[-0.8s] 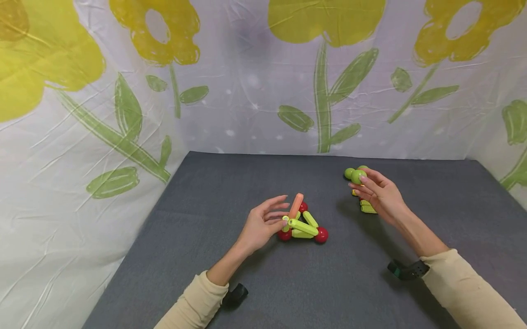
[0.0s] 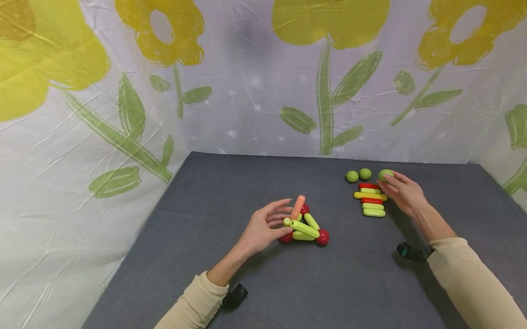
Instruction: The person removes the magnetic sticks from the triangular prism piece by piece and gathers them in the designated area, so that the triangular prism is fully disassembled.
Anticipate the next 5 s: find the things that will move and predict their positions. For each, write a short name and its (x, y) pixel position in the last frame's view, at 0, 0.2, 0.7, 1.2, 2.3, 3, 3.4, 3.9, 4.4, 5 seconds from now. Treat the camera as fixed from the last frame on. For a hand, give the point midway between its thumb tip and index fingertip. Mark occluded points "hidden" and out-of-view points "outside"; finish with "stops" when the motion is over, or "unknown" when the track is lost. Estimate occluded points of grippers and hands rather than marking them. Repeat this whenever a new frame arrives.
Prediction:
right hand: (379, 173) (379, 172) (376, 172) (371, 173) (385, 168) (336, 190) (312, 211) (301, 228) (303, 231) (304, 231)

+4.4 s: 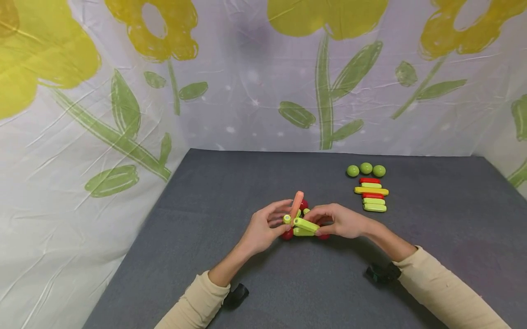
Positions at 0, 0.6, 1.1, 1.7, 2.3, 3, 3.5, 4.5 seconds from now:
long lime magnetic stick: (306, 225) (308, 225) (312, 224) (334, 200) (373, 205) (380, 215) stops
right hand: (302, 228) (303, 228) (304, 226) (323, 201) (365, 200) (381, 209) stops

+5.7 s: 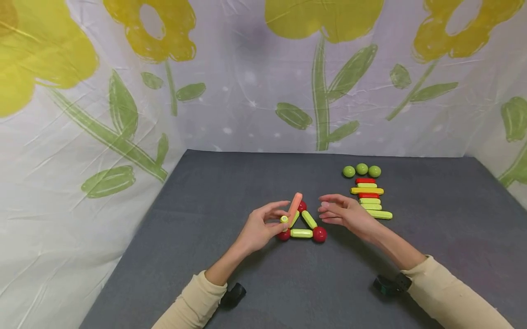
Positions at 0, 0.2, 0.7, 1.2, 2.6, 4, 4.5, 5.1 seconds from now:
long pink magnetic stick: (294, 208) (294, 208) (293, 205) (292, 205) (328, 202) (373, 222) (379, 221) (377, 220)
right hand: (316, 201) (300, 201) (282, 204) (281, 203) (320, 191) (371, 218) (377, 219) (381, 216)

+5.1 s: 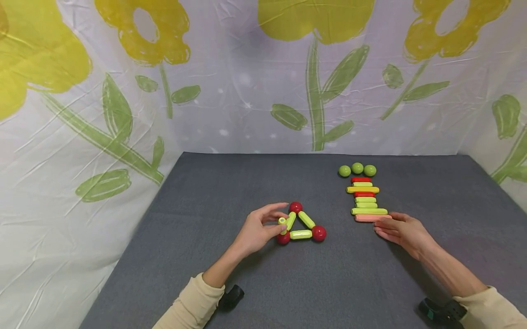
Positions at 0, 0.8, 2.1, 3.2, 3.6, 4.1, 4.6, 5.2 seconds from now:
short lime magnetic stick: (282, 225) (282, 225) (283, 226) (299, 219) (326, 217) (352, 222) (369, 226) (372, 225)
left hand: (280, 215) (280, 215) (283, 223) (279, 224) stops
right hand: (377, 214) (375, 213) (291, 216) (292, 211) (319, 210) (349, 216) (365, 222) (373, 224)

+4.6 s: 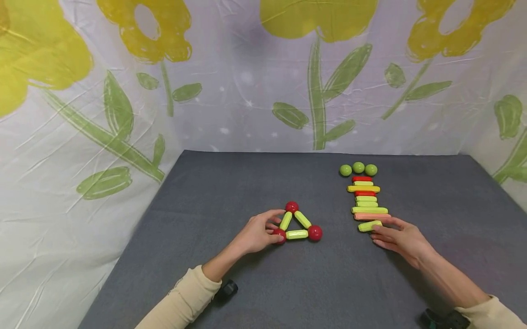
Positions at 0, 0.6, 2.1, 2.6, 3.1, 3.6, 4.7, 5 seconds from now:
right hand: (366, 221) (373, 224) (311, 223) (303, 224) (301, 226) (302, 226) (300, 225) (305, 221)

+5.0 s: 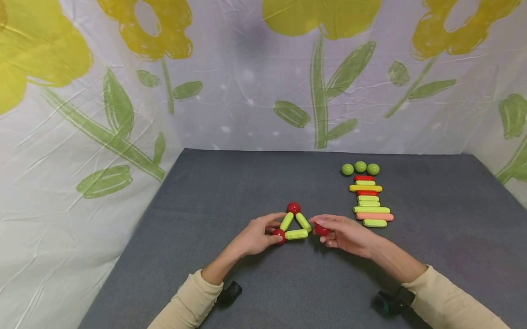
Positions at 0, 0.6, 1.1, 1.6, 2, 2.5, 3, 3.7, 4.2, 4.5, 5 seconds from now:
red magnetic ball: (321, 228) (350, 206) (369, 189) (384, 178) (390, 174) (387, 171) stops
right hand: (306, 220) (340, 198) (362, 183) (374, 174) (382, 170) (381, 167) stops

